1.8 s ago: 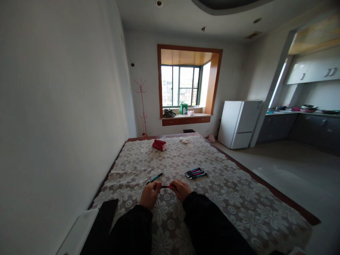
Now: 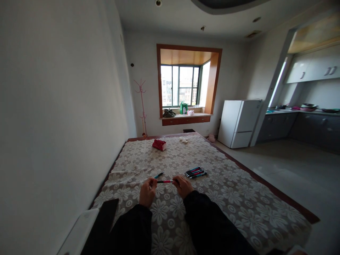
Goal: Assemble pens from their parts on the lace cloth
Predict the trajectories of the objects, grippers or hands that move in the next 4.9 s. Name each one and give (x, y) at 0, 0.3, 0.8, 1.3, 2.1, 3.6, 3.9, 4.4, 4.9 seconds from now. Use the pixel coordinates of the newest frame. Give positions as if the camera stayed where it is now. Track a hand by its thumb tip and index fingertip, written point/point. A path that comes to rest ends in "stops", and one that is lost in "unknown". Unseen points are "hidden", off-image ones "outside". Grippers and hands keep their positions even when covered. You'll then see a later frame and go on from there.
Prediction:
left hand: (156, 179)/(156, 185) (155, 179)/(154, 190) (157, 180)/(158, 187) (154, 179)/(152, 190) stops
right hand: (173, 181)/(173, 182) (173, 182)/(172, 182) (173, 182)/(173, 182) (174, 181)/(172, 182) (172, 184)/(172, 184) (173, 182)/(174, 189) (172, 183)/(173, 187) (173, 182)/(174, 188) (172, 183)/(173, 185)

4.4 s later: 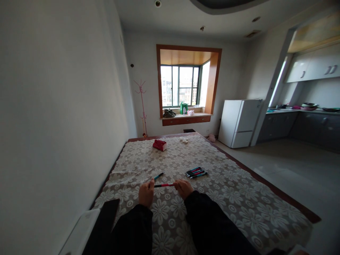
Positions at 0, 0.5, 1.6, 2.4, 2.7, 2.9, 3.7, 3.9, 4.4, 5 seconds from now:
right hand: (174, 183)/(175, 189) (173, 184)/(173, 186) (173, 183)/(173, 184) (173, 184)/(173, 185) (173, 184)/(173, 186) (173, 184)/(177, 192) (173, 184)/(175, 188) (172, 185)/(174, 188) (174, 181)/(172, 180) (178, 182)/(174, 181)

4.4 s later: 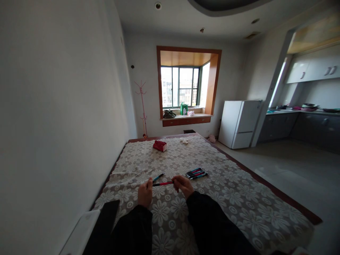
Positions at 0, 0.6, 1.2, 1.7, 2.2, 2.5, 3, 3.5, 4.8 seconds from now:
red and black pen: (164, 183) (166, 185) (169, 182) (173, 183) (174, 186) (186, 180) (198, 177) stops
teal pen barrel: (156, 178) (156, 178) (156, 178) (156, 178) (156, 178) (156, 179) (157, 183) (160, 180) (176, 195)
left hand: (152, 179)/(151, 191) (155, 179)/(151, 191) (159, 182)/(158, 192) (165, 189)/(165, 191) (167, 192)/(169, 195) (158, 187)/(158, 178) (154, 188)/(155, 183) (154, 187)/(156, 182) (170, 196)/(169, 195)
right hand: (175, 182)/(172, 180) (178, 182)/(174, 182) (179, 177)/(176, 175) (179, 176)/(180, 175) (172, 191)/(167, 190) (178, 184)/(178, 179) (190, 182)/(186, 181) (194, 181)/(191, 179) (173, 193)/(172, 193)

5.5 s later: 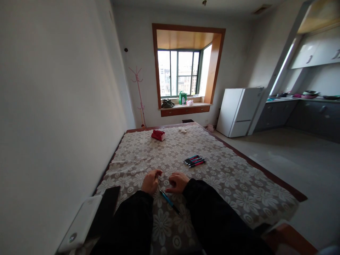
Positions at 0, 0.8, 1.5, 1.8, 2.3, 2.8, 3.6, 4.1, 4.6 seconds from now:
teal pen barrel: (168, 200) (167, 172) (166, 175) (168, 173) (167, 173) (167, 173) (172, 171) (177, 171) hidden
black pen grip section: (162, 193) (161, 175) (161, 177) (162, 173) (162, 174) (162, 173) (160, 174) (155, 174) (163, 176)
left hand: (158, 174)/(162, 174) (163, 176)/(162, 174) (159, 172)/(158, 183) (160, 175)/(160, 172) (159, 172)/(159, 180) (160, 173)/(160, 174) (158, 173)/(158, 173) (153, 176)/(154, 173) (161, 178)/(164, 176)
right hand: (165, 191)/(173, 188) (173, 171)/(173, 170) (170, 175)/(170, 176) (172, 173)/(172, 173) (171, 173)/(171, 174) (171, 173)/(171, 173) (175, 172)/(172, 170) (179, 173)/(177, 171) (171, 177)/(170, 176)

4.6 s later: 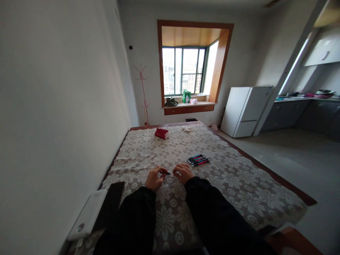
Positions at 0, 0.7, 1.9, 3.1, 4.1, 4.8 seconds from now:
teal pen barrel: hidden hidden hidden (173, 174) (180, 168) (179, 168)
right hand: (175, 174)/(173, 173) (175, 175)/(174, 176) (175, 175)/(173, 173) (176, 173)/(174, 173) (183, 170)/(180, 167) (181, 173)/(180, 172)

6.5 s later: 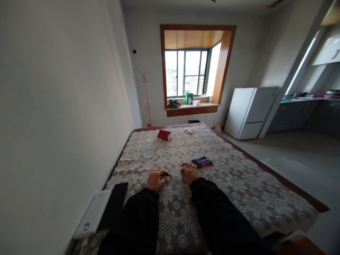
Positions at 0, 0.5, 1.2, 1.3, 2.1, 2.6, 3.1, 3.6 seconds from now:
left hand: (165, 176)/(168, 174) (167, 177)/(171, 174) (170, 181)/(174, 177) (171, 180)/(174, 178) (162, 175)/(165, 174) (161, 175)/(164, 175) (172, 180)/(172, 178) (173, 179)/(173, 179)
right hand: (184, 174)/(182, 173) (181, 174)/(180, 175) (179, 175)/(177, 177) (178, 175)/(176, 176) (181, 175)/(178, 172) (182, 174)/(178, 171) (176, 177)/(175, 176) (175, 179)/(173, 177)

